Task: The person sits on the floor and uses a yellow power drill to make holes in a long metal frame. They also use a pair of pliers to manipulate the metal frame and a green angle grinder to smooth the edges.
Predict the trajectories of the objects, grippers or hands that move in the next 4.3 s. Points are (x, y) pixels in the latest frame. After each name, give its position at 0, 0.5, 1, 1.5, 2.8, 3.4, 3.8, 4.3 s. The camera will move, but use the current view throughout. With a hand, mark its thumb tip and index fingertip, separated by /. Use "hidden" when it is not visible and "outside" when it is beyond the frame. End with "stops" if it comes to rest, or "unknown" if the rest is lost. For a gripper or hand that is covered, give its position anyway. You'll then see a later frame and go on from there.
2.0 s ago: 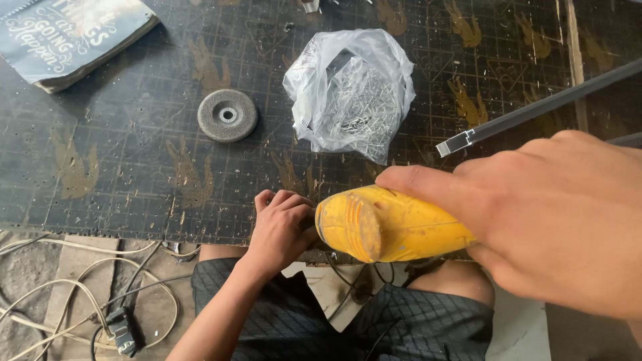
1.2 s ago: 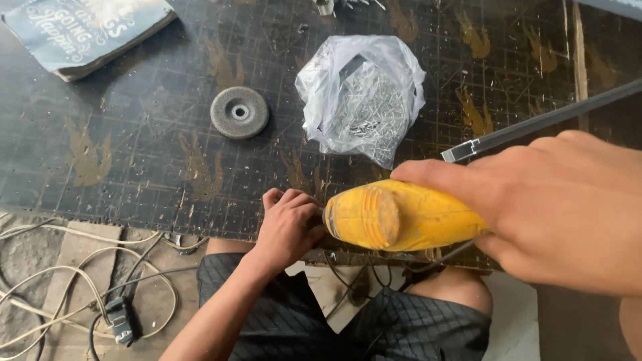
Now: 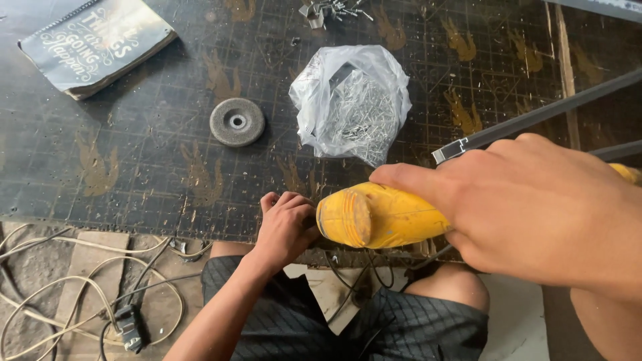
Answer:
yellow power drill: (386, 216) (384, 184) (373, 186) (373, 185) (347, 328) (338, 351) outside outside
thick-shank drill bit: hidden hidden hidden hidden (269, 198) (280, 258) (289, 336) outside
left hand: (322, 230)/(314, 221) (322, 215)/(318, 201) (324, 216)/(315, 205) (322, 216)/(315, 206) (336, 262)/(331, 251) (334, 309)/(315, 307) outside/(299, 360) outside
right hand: (486, 223)/(380, 178) (460, 199)/(376, 135) (451, 203)/(379, 160) (443, 196)/(379, 154) (360, 313)/(372, 277) (361, 342)/(370, 319) (346, 352)/(332, 314) outside

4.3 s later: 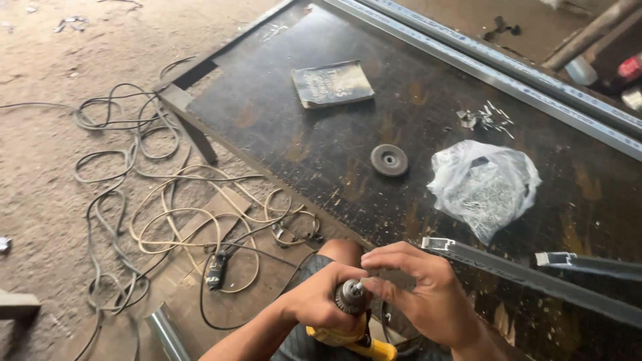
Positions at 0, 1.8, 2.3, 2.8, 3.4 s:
yellow power drill: (346, 326) hidden hidden (429, 333) (514, 341)
thick-shank drill bit: (358, 287) hidden hidden hidden (437, 288)

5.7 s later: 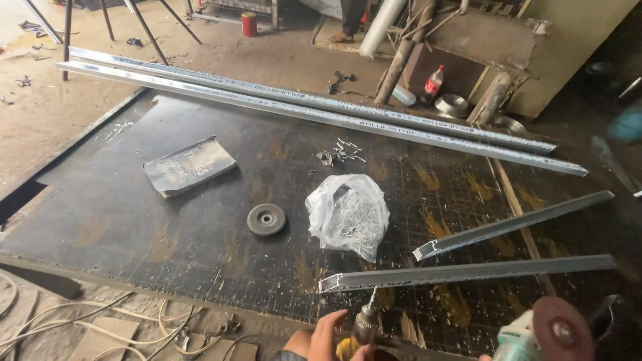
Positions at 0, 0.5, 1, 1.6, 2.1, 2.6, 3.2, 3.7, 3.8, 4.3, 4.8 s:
yellow power drill: (359, 341) (353, 349) (353, 349) (353, 349) (353, 349) (353, 349) (353, 349) (353, 349) (353, 349) (353, 349) outside
green angle grinder: hidden hidden outside outside outside outside outside (467, 335) (479, 334) (489, 342) (516, 355)
black safety glasses: hidden hidden hidden hidden hidden outside (239, 246) stops

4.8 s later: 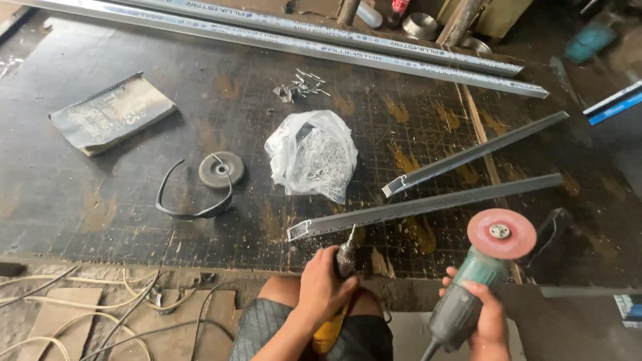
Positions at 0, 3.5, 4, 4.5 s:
yellow power drill: (333, 313) outside outside (210, 359)
thick-shank drill bit: (351, 235) (80, 339) (63, 358) outside
left hand: (354, 279)/(341, 252) (105, 350)/(130, 354) outside outside

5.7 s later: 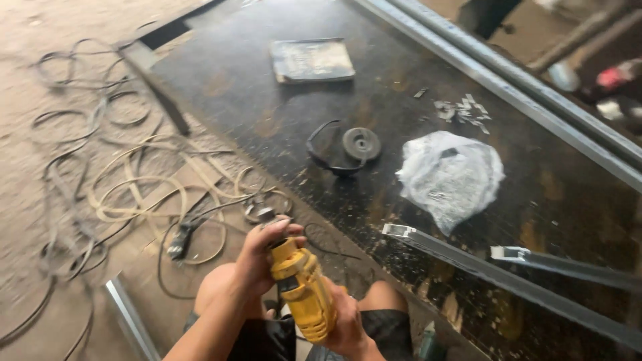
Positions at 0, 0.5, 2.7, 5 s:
yellow power drill: (299, 286) (296, 288) hidden (395, 342)
thick-shank drill bit: hidden (272, 201) (291, 109) (291, 109)
left hand: (285, 225)/(290, 221) (298, 245)/(296, 247) (420, 92)/(416, 92) (419, 239)/(419, 258)
right hand: (304, 315)/(317, 283) (293, 333)/(315, 283) unknown

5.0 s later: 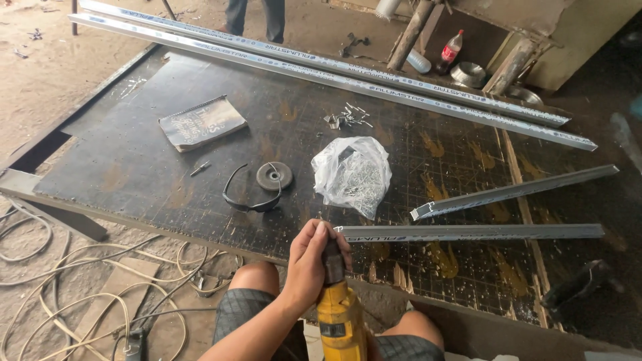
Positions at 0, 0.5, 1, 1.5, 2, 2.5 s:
yellow power drill: (340, 319) (332, 317) (317, 329) (308, 345) (284, 344) (294, 343)
thin drill bit: hidden (312, 227) (282, 240) (271, 259) (238, 264) (251, 264)
left hand: (325, 226)/(333, 241) (333, 250)/(326, 235) (313, 283)/(309, 268) (311, 303)/(293, 299) (258, 298)/(269, 285) (278, 292)/(285, 281)

